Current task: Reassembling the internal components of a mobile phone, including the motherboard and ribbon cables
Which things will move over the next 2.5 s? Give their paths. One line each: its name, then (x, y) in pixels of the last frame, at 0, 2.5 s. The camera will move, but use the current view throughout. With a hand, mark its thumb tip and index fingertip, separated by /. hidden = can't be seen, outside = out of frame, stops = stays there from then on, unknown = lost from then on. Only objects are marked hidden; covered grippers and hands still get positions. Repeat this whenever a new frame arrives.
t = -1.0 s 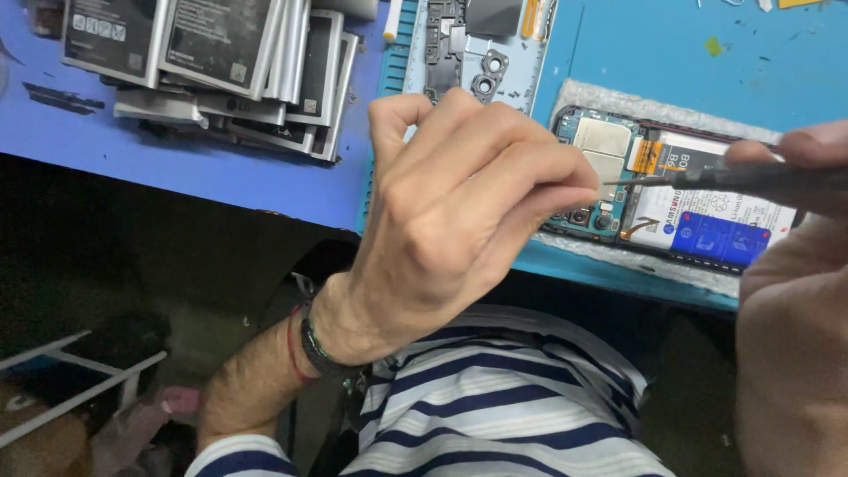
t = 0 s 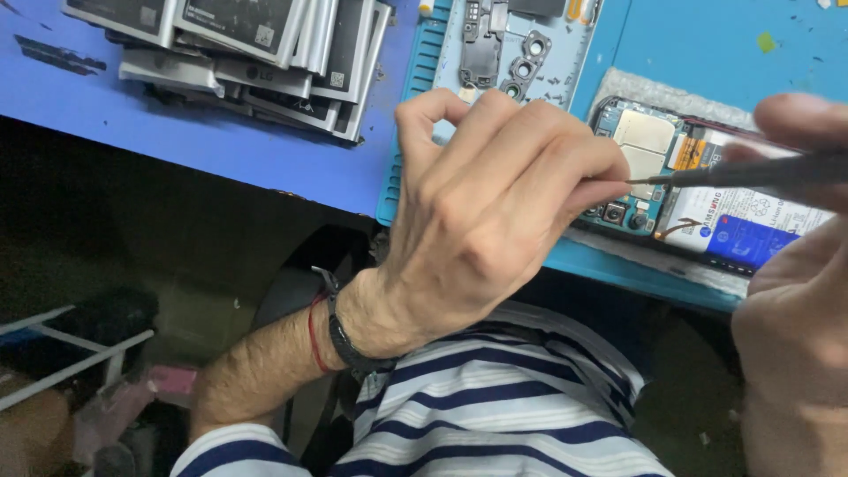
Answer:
left hand: (640, 163)/(604, 176) (619, 172)/(666, 108)

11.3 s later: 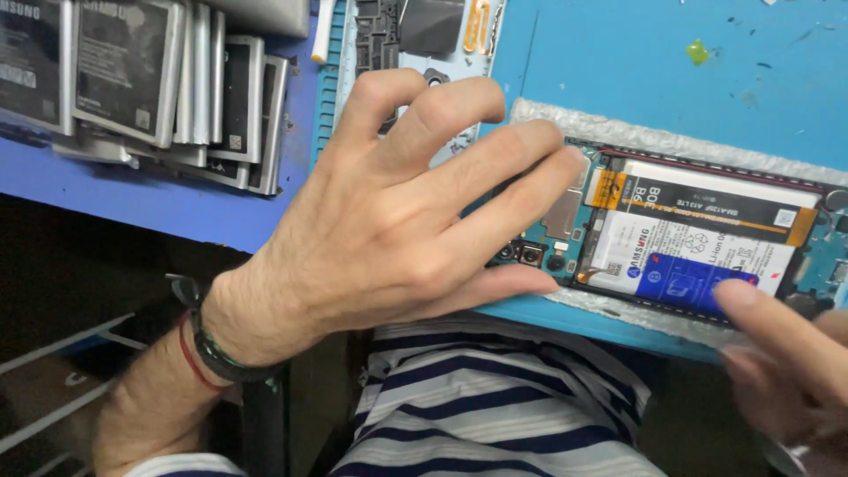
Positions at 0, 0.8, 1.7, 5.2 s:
left hand: (585, 290)/(556, 157) (571, 297)/(571, 163) (578, 310)/(561, 166) (570, 256)/(549, 185)
right hand: (744, 364)/(735, 284) (695, 356)/(670, 298) unknown

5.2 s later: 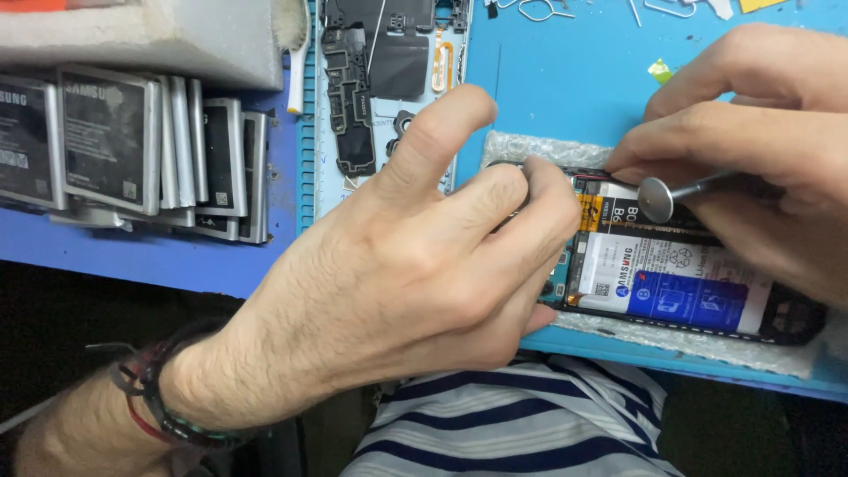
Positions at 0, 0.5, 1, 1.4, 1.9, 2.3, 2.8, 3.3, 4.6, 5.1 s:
precision screwdriver with silver cap: hidden (699, 193) (646, 189) (626, 209) (650, 219) (607, 195) hidden hidden hidden outside
left hand: (555, 270)/(526, 202) (536, 250)/(533, 191) (514, 247)/(506, 195) (540, 267)/(514, 200) (564, 290)/(501, 196) (498, 248)/(500, 218) (548, 277)/(493, 222) outside/(282, 1) (352, 39)/(370, 51) outside

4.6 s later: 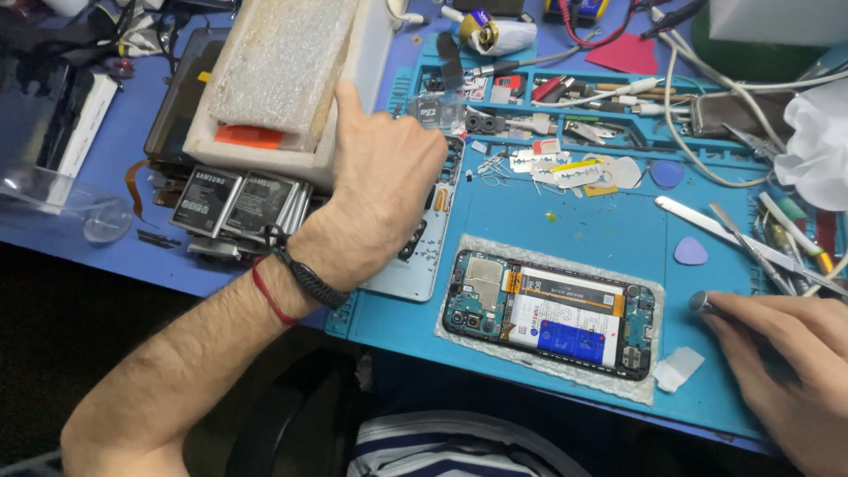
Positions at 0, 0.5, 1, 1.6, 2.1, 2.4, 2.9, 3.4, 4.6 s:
precision screwdriver with silver cap: (709, 306) (674, 304) (646, 336) (646, 336) hidden hidden hidden hidden hidden
thin white antenna cable: hidden hidden hidden (560, 234) (598, 265) (638, 274) (636, 282) (634, 289) (561, 268)
left hand: (398, 185)/(407, 191) (408, 105)/(397, 120) (425, 140)/(418, 158) (433, 215)/(424, 231) (420, 248)/(425, 244) (462, 292)/(453, 261) (479, 209)/(442, 180) (429, 195)/(407, 204) (452, 240)/(450, 244)
right hand: (712, 328)/(714, 289) (716, 329)/(722, 308) unknown

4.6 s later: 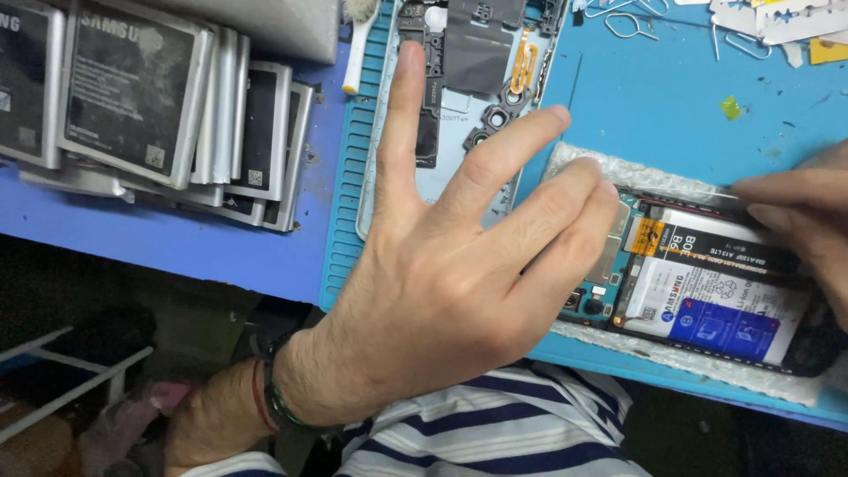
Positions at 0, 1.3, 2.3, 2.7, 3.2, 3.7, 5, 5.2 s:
thin white antenna cable: (689, 189) (686, 202) stops
left hand: (608, 195)/(591, 196) (582, 220)/(592, 197) (656, 334)/(599, 202) (600, 335)/(589, 203) (600, 319)/(592, 203) (619, 283)/(565, 220) (625, 222)/(568, 207) (625, 213)/(569, 208)
right hand: (762, 199)/(732, 187) (767, 250)/(744, 202) (745, 211)/(730, 215) (731, 210)/(710, 215) (729, 215)/(709, 231) (730, 215)/(706, 228) (732, 217)/(715, 224) (735, 219)/(716, 222)

